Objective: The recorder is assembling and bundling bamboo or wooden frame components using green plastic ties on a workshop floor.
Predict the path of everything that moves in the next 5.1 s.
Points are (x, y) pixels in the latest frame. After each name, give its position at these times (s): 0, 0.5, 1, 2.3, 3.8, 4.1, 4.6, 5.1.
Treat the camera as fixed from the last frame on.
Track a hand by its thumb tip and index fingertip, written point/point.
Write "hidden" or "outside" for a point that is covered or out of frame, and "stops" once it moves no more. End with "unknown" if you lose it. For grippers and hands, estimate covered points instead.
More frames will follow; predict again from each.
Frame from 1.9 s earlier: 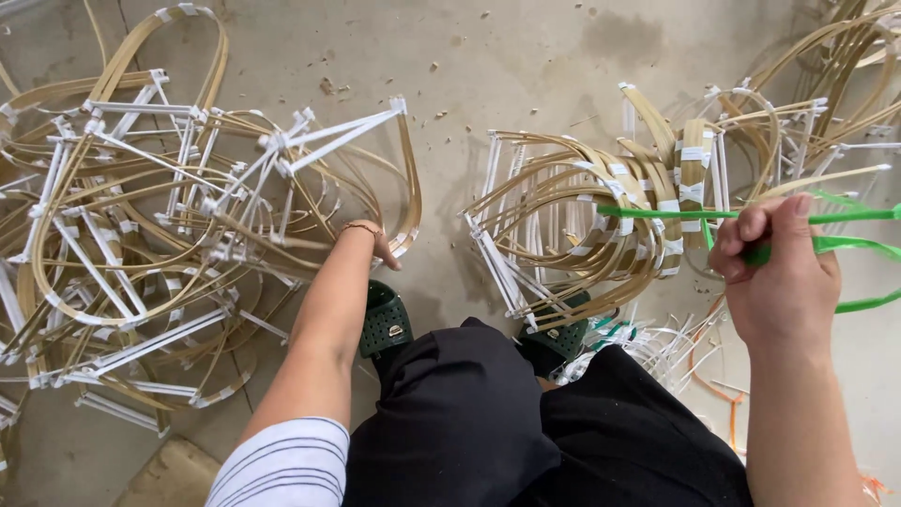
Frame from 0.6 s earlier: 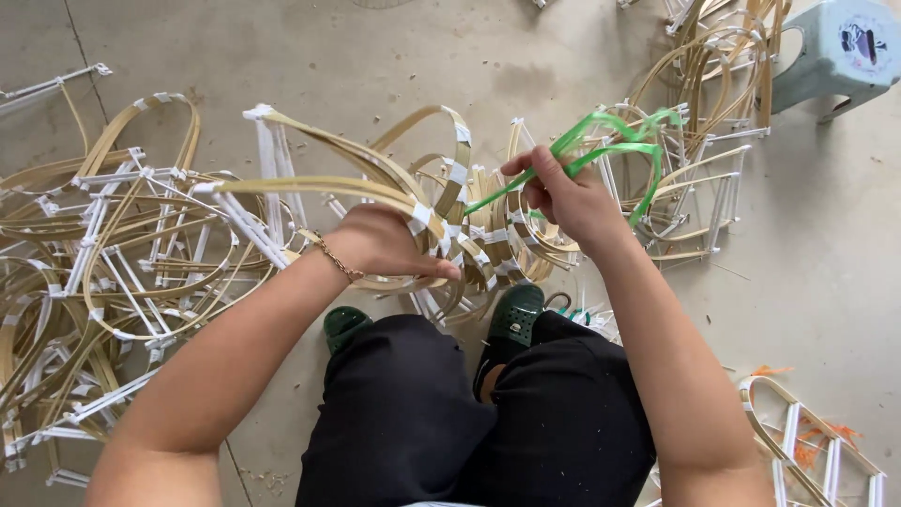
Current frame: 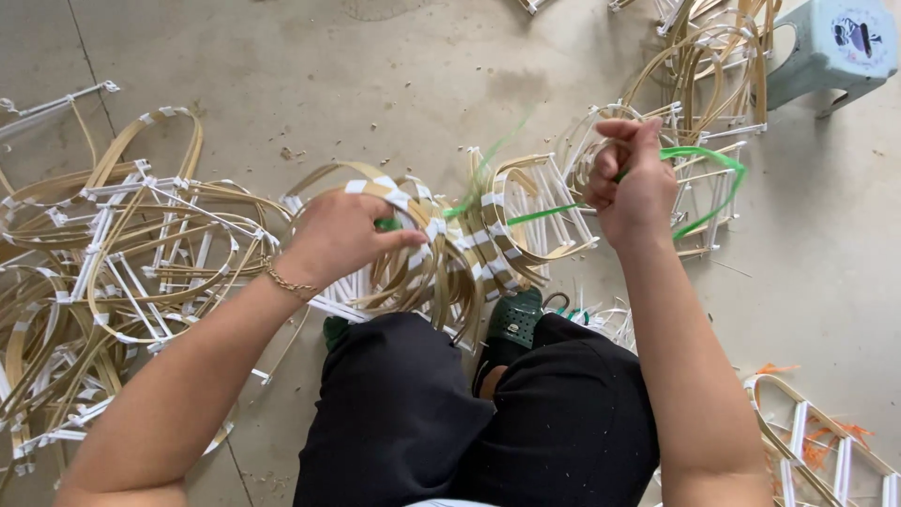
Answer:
green plastic tie: (626, 172) (566, 175) (516, 194) (538, 185) (549, 195) (556, 196) (548, 190) (504, 190)
large strung bundle of bamboo frames: (486, 239) (425, 233) (431, 260) (438, 257) (436, 252) (442, 253) (432, 256) (410, 293)
handful of U-shaped bamboo frames: (369, 239) (347, 233) hidden hidden hidden hidden hidden hidden
handful of U-shaped bamboo frames: hidden hidden hidden (185, 257) (243, 252) (250, 255) (223, 257) (101, 338)
left hand: (420, 241)/(383, 241) (299, 108)/(332, 162) (316, 175)/(299, 137) (254, 338)/(254, 344) (343, 262)/(332, 257) (362, 271)/(354, 277) (317, 250)/(332, 261) (103, 287)/(146, 282)
right hand: (657, 120)/(603, 134) (545, 149)/(512, 168) (510, 171)/(516, 213) (546, 148)/(545, 179) (549, 173)/(547, 198) (556, 177)/(555, 202) (548, 171)/(540, 196) (482, 191)/(470, 218)

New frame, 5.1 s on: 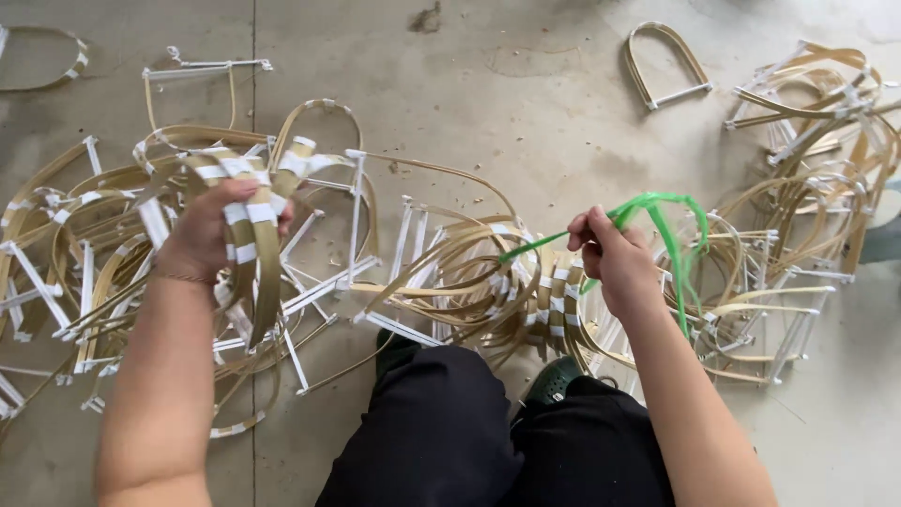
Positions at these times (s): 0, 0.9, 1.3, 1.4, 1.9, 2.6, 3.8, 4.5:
green plastic tie: (619, 214) (600, 226) (686, 228) (708, 234) (584, 277) (670, 254) (630, 255) (717, 267)
large strung bundle of bamboo frames: (500, 282) (549, 309) (519, 296) (503, 282) (492, 255) (594, 258) (536, 259) (622, 276)
handful of U-shaped bamboo frames: (239, 232) (416, 240) (402, 284) (405, 284) hidden hidden hidden hidden
handful of U-shaped bamboo frames: hidden hidden hidden hidden (163, 336) (210, 360) (251, 347) (329, 296)
left hand: (259, 190)/(285, 199) (508, 263)/(501, 259) (428, 236)/(406, 245) (424, 194)/(417, 212) (636, 181)/(632, 208) (254, 385)/(238, 392) (329, 335)/(325, 329) (350, 358)/(364, 342)
right hand: (598, 210)/(578, 230) (555, 225)/(542, 251) (663, 204)/(621, 213) (692, 205)/(646, 215) (540, 238)/(544, 248) (712, 287)/(729, 298) (664, 244)/(662, 275) (786, 304)/(775, 309)

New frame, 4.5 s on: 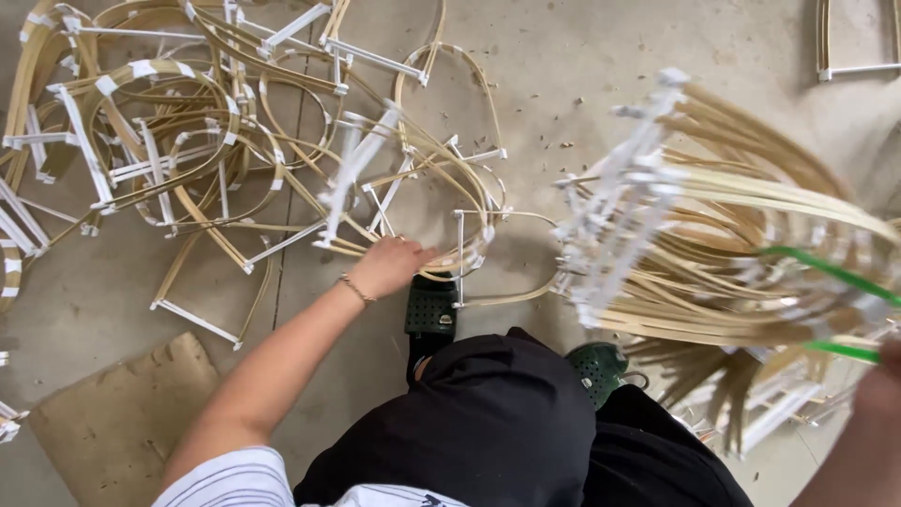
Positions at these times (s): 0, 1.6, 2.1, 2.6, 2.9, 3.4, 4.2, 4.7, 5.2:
green plastic tie: (845, 279) outside outside outside outside (736, 226) (780, 204) (868, 324) (894, 278)
large strung bundle of bamboo frames: (718, 253) (763, 280) (790, 312) (787, 287) (758, 263) (594, 230) (613, 248) (647, 276) (679, 223)
handful of U-shaped bamboo frames: (408, 190) (438, 139) (555, 221) (467, 173) (465, 153) (489, 127) (487, 216) (574, 331) (555, 214)
left hand: (411, 261)/(429, 248) (544, 212)/(537, 221) (562, 286)/(564, 284) (514, 219)/(510, 214) (507, 200)/(511, 194) (540, 252)/(555, 202) (532, 313)/(496, 247) (697, 3)/outside (658, 39)/(702, 32)
right hand: outside/(896, 345) outside outside outside outside (697, 192)/(668, 235) (785, 165)/(754, 158) outside outside

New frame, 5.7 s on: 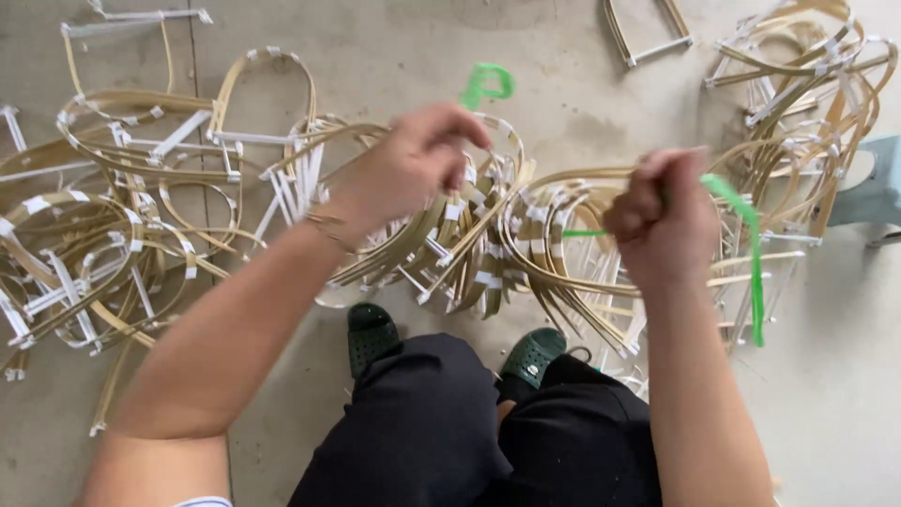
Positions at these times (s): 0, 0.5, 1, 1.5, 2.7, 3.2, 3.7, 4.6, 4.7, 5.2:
green plastic tie: (605, 230) (705, 199) (735, 214) (712, 209) hidden hidden (687, 164) (690, 196) stops
large strung bundle of bamboo frames: (486, 232) (581, 213) (627, 208) (625, 220) hidden hidden (617, 200) (599, 211) (598, 214) (592, 216)
handful of U-shaped bamboo frames: hidden (290, 161) (338, 191) (297, 307) outside (75, 230) (133, 283) (146, 301) (136, 300) (226, 265)
left hand: (453, 150)/(485, 146) (463, 141)/(480, 117) (367, 231)/(365, 218) (358, 305)/(354, 287) (18, 257)/(7, 258) (181, 267)/(170, 270) (251, 274)/(219, 280) (231, 276)/(244, 267) (219, 283)/(242, 268) (326, 261)/(327, 269)
right hand: (704, 154)/(659, 179) (764, 201)/(761, 242) (782, 222)/(779, 255) (752, 220)/(760, 252) unknown

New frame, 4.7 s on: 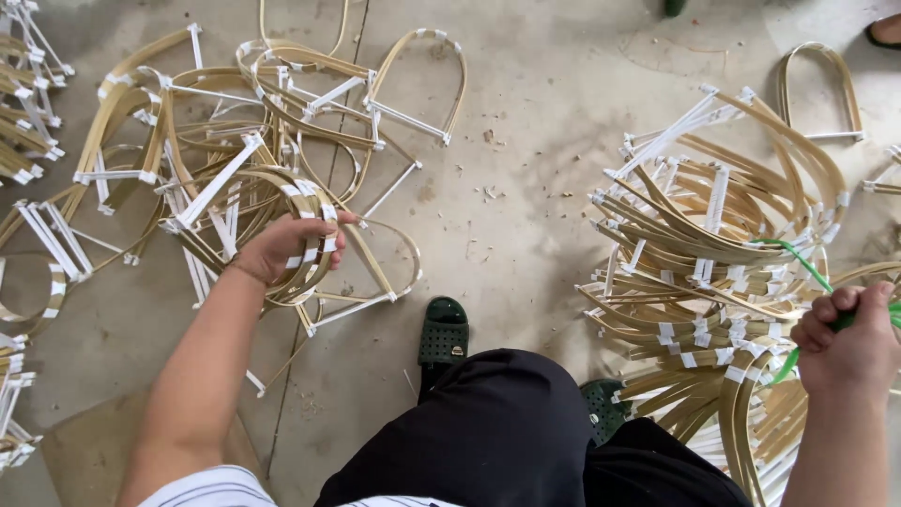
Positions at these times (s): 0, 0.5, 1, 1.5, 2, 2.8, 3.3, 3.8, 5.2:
green plastic tie: (831, 296) (833, 302) (839, 300) (860, 303) (849, 296) (874, 314) (812, 303) (747, 308) (773, 316)
large strung bundle of bamboo frames: (711, 282) (708, 282) (719, 271) (725, 268) (721, 261) (733, 283) (729, 346) (694, 329) (718, 336)
handful of U-shaped bamboo frames: (260, 218) (336, 212) (347, 240) (411, 191) (386, 231) (445, 204) (658, 178) (696, 157) (662, 222)
left hand: (332, 227)/(351, 220) (423, 238)/(418, 246) (425, 262)/(425, 267) (475, 233)/(473, 238) (418, 311)/(399, 292) (483, 231)/(477, 246) (744, 230)/(755, 211) (747, 282)/(749, 258) (690, 322)/(724, 264)
right hand: (892, 287)/(847, 316) (875, 279)/(831, 303) (887, 282)/(845, 310) (888, 272)/(845, 297) (882, 269)/(839, 303) (879, 286)/(834, 309) (778, 267)/(733, 305) (688, 271)/(673, 267) (745, 255)/(690, 249)

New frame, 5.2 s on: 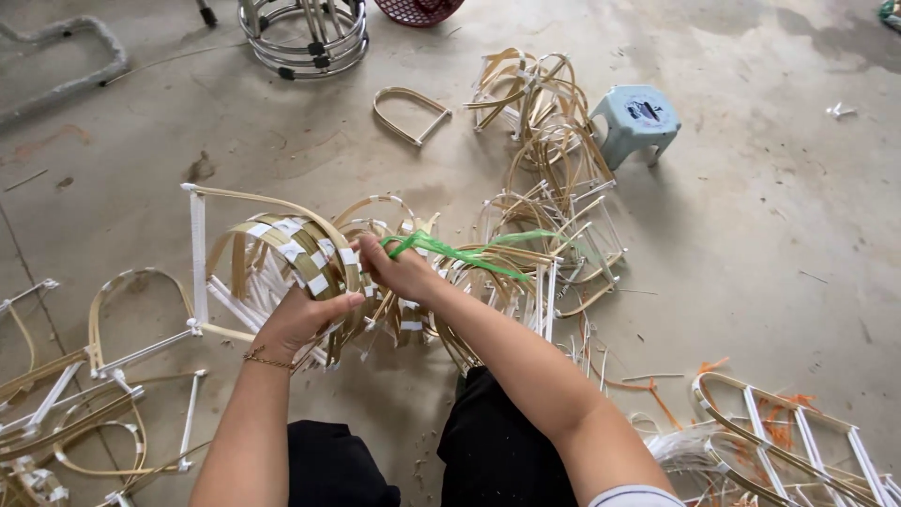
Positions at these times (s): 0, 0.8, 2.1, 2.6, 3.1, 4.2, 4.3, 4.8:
green plastic tie: (422, 245) (470, 196) (436, 222) (440, 225) (444, 231) (407, 256) (395, 260) (358, 255)
large strung bundle of bamboo frames: (415, 282) (381, 293) (420, 278) (411, 280) (415, 282) (363, 307) (345, 314) (298, 348)
handful of U-shaped bamboo frames: (282, 268) (296, 335) hidden hidden hidden hidden hidden hidden
left hand: (359, 298)/(354, 251) (345, 300)/(320, 314) outside (292, 505)/(298, 503) outside outside outside outside
right hand: (364, 235)/(353, 255) (445, 180)/(429, 204) (476, 207)/(493, 211) (470, 203)/(490, 211) (478, 207)/(496, 210) (417, 218)/(435, 243) (404, 215)/(415, 254) (341, 247)/(342, 276)

